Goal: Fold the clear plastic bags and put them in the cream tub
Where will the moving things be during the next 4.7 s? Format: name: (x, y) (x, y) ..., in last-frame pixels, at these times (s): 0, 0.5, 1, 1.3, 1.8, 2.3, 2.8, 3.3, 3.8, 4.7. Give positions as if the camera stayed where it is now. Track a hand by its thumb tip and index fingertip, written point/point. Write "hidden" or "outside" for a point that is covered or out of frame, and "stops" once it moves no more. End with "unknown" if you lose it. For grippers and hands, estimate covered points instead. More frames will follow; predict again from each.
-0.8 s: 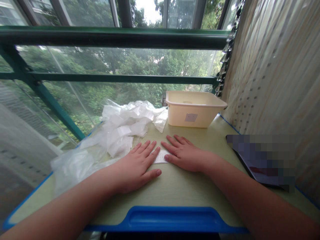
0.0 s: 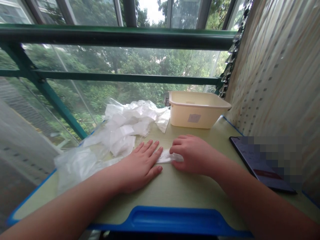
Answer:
folded clear plastic bag: (166, 157) (165, 156) (160, 160) (159, 159) (159, 164) (166, 166) (168, 161) (171, 166) (174, 171) (175, 171)
left hand: (164, 167)/(164, 149) (164, 168)/(161, 146) (146, 145)/(152, 142) (150, 151)/(145, 152) (148, 160)/(145, 159) (154, 158)/(153, 161) (156, 142)/(156, 141) (158, 143)/(158, 142) (160, 149)/(163, 146) (161, 145)/(160, 143)
right hand: (175, 162)/(175, 159) (177, 165)/(176, 165) (178, 159)/(178, 164) (171, 157)/(170, 149) (171, 167)/(178, 159) (168, 165)/(169, 155) (165, 158)/(163, 157) (161, 153)/(162, 156) (162, 152)/(164, 156) (159, 160)/(158, 161)

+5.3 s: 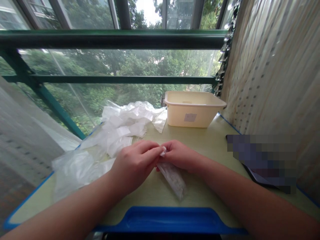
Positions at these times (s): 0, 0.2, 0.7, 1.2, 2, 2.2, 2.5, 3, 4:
folded clear plastic bag: (171, 175) (172, 174) (171, 172) (169, 170) (163, 154) (162, 151) (161, 156) (168, 162) (171, 166)
left hand: (158, 157)/(164, 151) (160, 162)/(168, 153) (163, 154)/(159, 152) (160, 149)/(158, 154) (151, 135)/(154, 133) (152, 138)/(147, 127) (147, 138)/(147, 132) (156, 153)/(163, 144) (156, 160)/(155, 129)
right hand: (155, 159)/(156, 162) (158, 160)/(156, 160) (155, 160)/(152, 157) (155, 158)/(152, 156) (156, 152)/(153, 154) (155, 152)/(154, 154) (154, 155)/(153, 157) (153, 153)/(155, 158) (159, 144)/(152, 147)

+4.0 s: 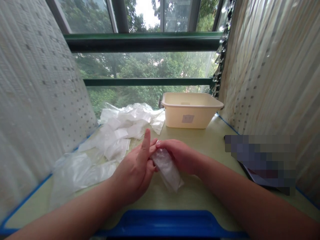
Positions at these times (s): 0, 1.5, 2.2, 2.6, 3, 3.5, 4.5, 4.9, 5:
folded clear plastic bag: (167, 168) (155, 138) (156, 151) (154, 163) (154, 160) (156, 161) (154, 156) stops
left hand: (152, 162)/(151, 131) (143, 133)/(143, 133) (152, 143)/(151, 146) (155, 148)/(156, 153) (155, 145)/(157, 149) stops
right hand: (156, 146)/(149, 149) (164, 145)/(163, 134) (173, 164)/(156, 145) (166, 179)/(160, 183) (161, 164)/(154, 163) (165, 186)/(153, 170) (153, 159)/(152, 160) (153, 159)/(154, 157) (152, 159)/(157, 160)

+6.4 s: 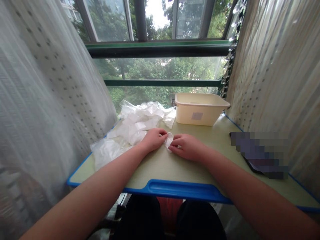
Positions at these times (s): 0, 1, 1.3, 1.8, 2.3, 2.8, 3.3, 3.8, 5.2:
folded clear plastic bag: (169, 141) (174, 143) (175, 144) (175, 144) (172, 143) (170, 144) (169, 143) (172, 138) (171, 134)
left hand: (168, 135)/(168, 137) (171, 149)/(173, 147) (170, 150)/(171, 149) (173, 149)/(170, 148) (171, 147)/(169, 147) (169, 142)/(166, 142) (168, 143)/(167, 143) (172, 138)/(169, 136) (172, 139)/(171, 142)
right hand: (171, 149)/(171, 151) (177, 151)/(173, 152) (180, 147)/(175, 146) (179, 143)/(175, 144) (177, 144)/(173, 145) (178, 148)/(171, 146) (177, 146)/(171, 147) (173, 143)/(170, 143) (178, 135)/(178, 135)

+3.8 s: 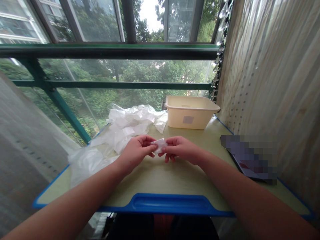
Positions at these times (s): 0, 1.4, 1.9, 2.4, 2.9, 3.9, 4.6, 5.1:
folded clear plastic bag: (159, 145) (159, 141) (159, 143) (158, 142) (159, 142) (160, 144) (164, 157) (163, 150)
left hand: (159, 146)/(158, 142) (160, 147)/(160, 150) (160, 148)/(160, 150) (160, 147)/(159, 150) (160, 147)/(160, 150) (161, 147)/(159, 151) (164, 156)/(162, 159) (163, 147)/(160, 153)
right hand: (161, 151)/(158, 151) (166, 142)/(167, 142) (166, 143)/(167, 143) (165, 143)/(165, 148) (164, 142)/(163, 138) (164, 148)/(162, 151) (167, 163)/(166, 161) (164, 157)/(162, 156)

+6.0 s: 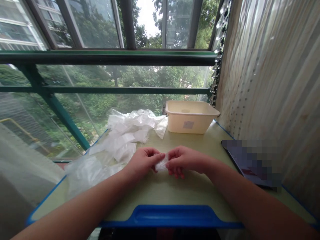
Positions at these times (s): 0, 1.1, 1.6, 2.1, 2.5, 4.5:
folded clear plastic bag: (162, 163) (164, 150) (164, 157) (164, 157) (165, 153) hidden
left hand: (167, 156)/(163, 161) (169, 157)/(167, 166) (164, 150)/(163, 163) (165, 151)/(162, 161) (161, 146)/(162, 155) unknown
right hand: (166, 169)/(167, 170) (166, 158)/(169, 163) (166, 161)/(169, 166) (167, 159)/(170, 166) (167, 158)/(169, 163) (171, 151)/(169, 153)

